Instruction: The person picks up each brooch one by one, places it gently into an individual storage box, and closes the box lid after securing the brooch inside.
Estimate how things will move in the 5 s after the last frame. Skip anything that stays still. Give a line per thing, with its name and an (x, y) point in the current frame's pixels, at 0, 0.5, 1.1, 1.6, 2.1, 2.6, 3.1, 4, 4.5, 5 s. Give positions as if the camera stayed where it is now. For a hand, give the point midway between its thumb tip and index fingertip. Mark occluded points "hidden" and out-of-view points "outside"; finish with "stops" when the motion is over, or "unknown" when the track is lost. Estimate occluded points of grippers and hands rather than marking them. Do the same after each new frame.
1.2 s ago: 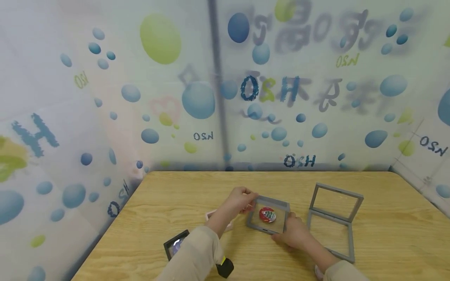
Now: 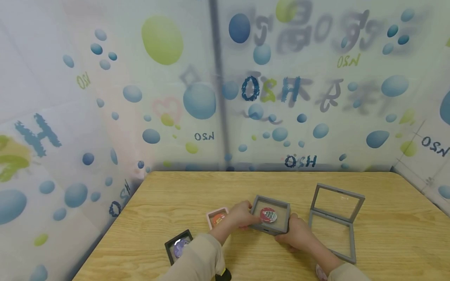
pink round brooch: (324, 272) (324, 272) (324, 272) (324, 272) (324, 272) (324, 272) (324, 272) (328, 271) (328, 271) (326, 258)
left hand: (253, 215) (252, 220) (256, 213) (257, 212) (257, 213) (260, 212) (283, 235) (315, 277) (312, 276) (312, 257)
right hand: (278, 231) (279, 231) (279, 231) (279, 231) (279, 231) (281, 234) (305, 248) (329, 270) (335, 272) (332, 261)

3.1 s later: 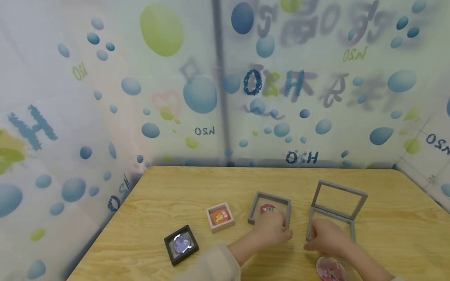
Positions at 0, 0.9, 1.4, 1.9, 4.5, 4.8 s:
pink round brooch: (330, 270) (330, 269) (330, 270) (327, 256) (332, 227) (331, 228)
left hand: (284, 233) (315, 275) (312, 274) (313, 254) unknown
right hand: (306, 246) (330, 268) (336, 270) (333, 259) (344, 234) (346, 239)

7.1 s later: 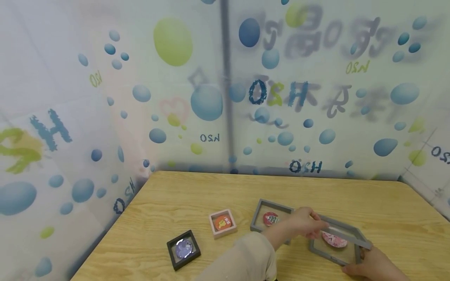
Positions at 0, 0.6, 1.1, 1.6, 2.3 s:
left hand: (321, 225) (319, 229) (317, 242) (318, 237) (322, 237)

